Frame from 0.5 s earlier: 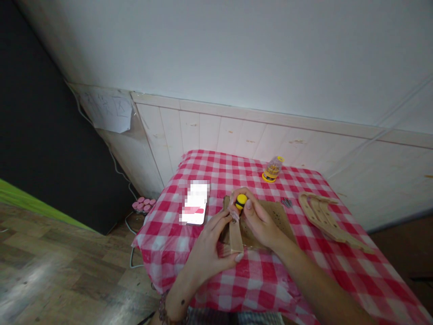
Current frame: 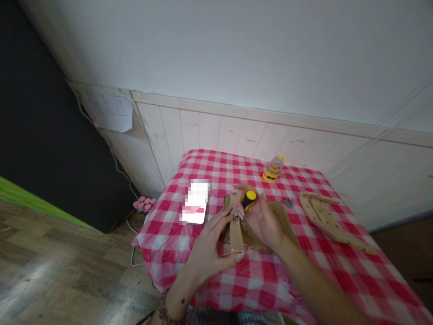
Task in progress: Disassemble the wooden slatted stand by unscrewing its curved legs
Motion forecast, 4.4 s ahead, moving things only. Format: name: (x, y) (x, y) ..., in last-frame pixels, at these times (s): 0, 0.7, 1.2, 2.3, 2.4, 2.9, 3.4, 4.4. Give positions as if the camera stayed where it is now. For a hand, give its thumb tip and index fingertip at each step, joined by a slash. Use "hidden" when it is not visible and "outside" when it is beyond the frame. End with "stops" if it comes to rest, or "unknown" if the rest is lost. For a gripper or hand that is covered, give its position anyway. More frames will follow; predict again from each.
yellow and black screwdriver: (248, 200) (242, 198) (244, 206) (244, 201) (242, 203) (242, 202) (240, 206) (243, 206)
right hand: (255, 190)/(236, 195) (250, 188)/(230, 190) (248, 201)/(244, 199) (245, 199)/(233, 201) (250, 193)/(230, 201) (243, 199)/(236, 198) (243, 202)/(233, 201) (246, 206)/(242, 199)

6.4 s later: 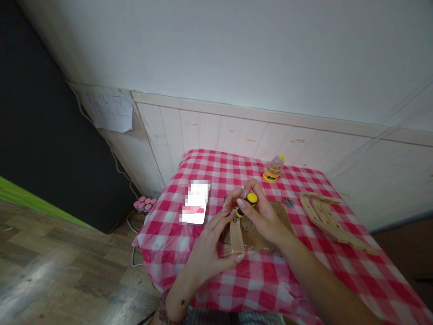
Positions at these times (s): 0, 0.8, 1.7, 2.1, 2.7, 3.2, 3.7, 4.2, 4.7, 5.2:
right hand: (240, 199)/(244, 198) (247, 193)/(234, 196) (246, 201)/(233, 202) (248, 192)/(229, 197) (241, 199)/(236, 200) (245, 198)/(228, 196) (250, 189)/(229, 191) (244, 198)/(245, 194) (242, 201)/(244, 199) (242, 202)/(240, 201)

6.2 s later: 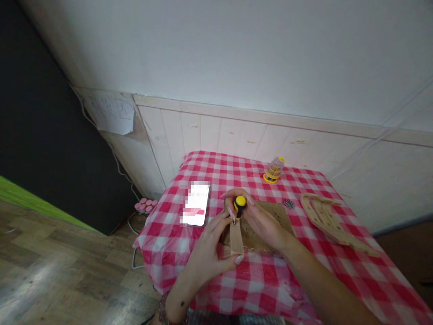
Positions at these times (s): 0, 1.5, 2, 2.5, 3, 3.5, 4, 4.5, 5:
yellow and black screwdriver: (240, 205) (244, 202) (240, 204) (237, 209) (242, 203) (241, 210) (242, 209) (249, 200) (242, 206)
right hand: (246, 198)/(230, 207) (240, 200)/(240, 196) (239, 201)/(233, 200) (241, 199)/(227, 204) (245, 195)/(234, 203) (241, 211)/(238, 207) (248, 202)/(232, 213) (253, 195)/(240, 198) (240, 205)/(238, 202)

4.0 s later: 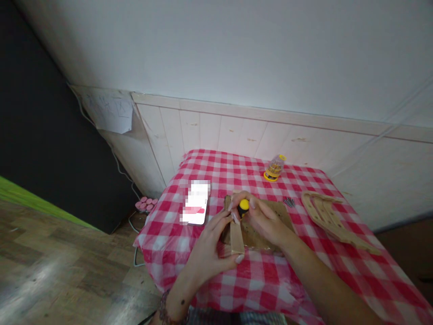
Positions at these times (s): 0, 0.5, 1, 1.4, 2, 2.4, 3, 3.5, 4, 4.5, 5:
yellow and black screwdriver: (243, 208) (250, 199) (242, 205) (246, 206) (252, 202) (242, 204) (241, 208) (243, 201) (245, 203) stops
right hand: (248, 200)/(232, 212) (254, 193)/(240, 196) (241, 203)/(238, 201) (259, 194)/(234, 206) (252, 206)/(244, 197) (243, 202)/(238, 201) (246, 204)/(230, 204) (240, 201)/(235, 197) (242, 201)/(240, 199) (249, 198)/(231, 202) (250, 203)/(234, 201)

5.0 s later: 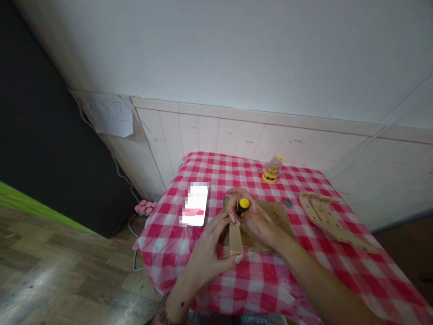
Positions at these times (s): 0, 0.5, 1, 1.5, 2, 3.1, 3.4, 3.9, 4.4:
right hand: (247, 203)/(232, 201) (240, 207)/(240, 203) (246, 202)/(229, 208) (250, 204)/(230, 203) (235, 209)/(235, 204) (245, 205)/(226, 212) (236, 210)/(238, 206) (250, 202)/(228, 206) (244, 203)/(239, 201)

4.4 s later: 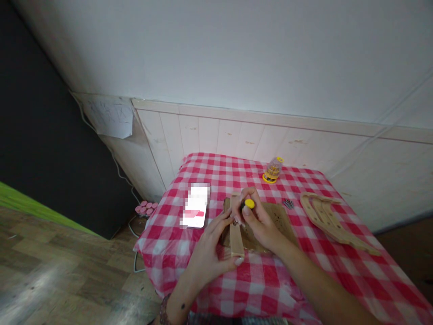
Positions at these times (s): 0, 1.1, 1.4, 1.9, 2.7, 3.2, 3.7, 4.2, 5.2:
yellow and black screwdriver: (247, 207) (240, 209) (242, 209) (241, 209) (238, 212) (242, 209) (241, 211) (242, 208) (237, 213)
right hand: (245, 205)/(239, 203) (246, 201)/(228, 203) (241, 207)/(243, 203) (246, 201)/(229, 202) (242, 206)/(230, 208) (251, 204)/(229, 204) (241, 208)/(237, 206) (247, 201)/(225, 204) (242, 208)/(229, 209)

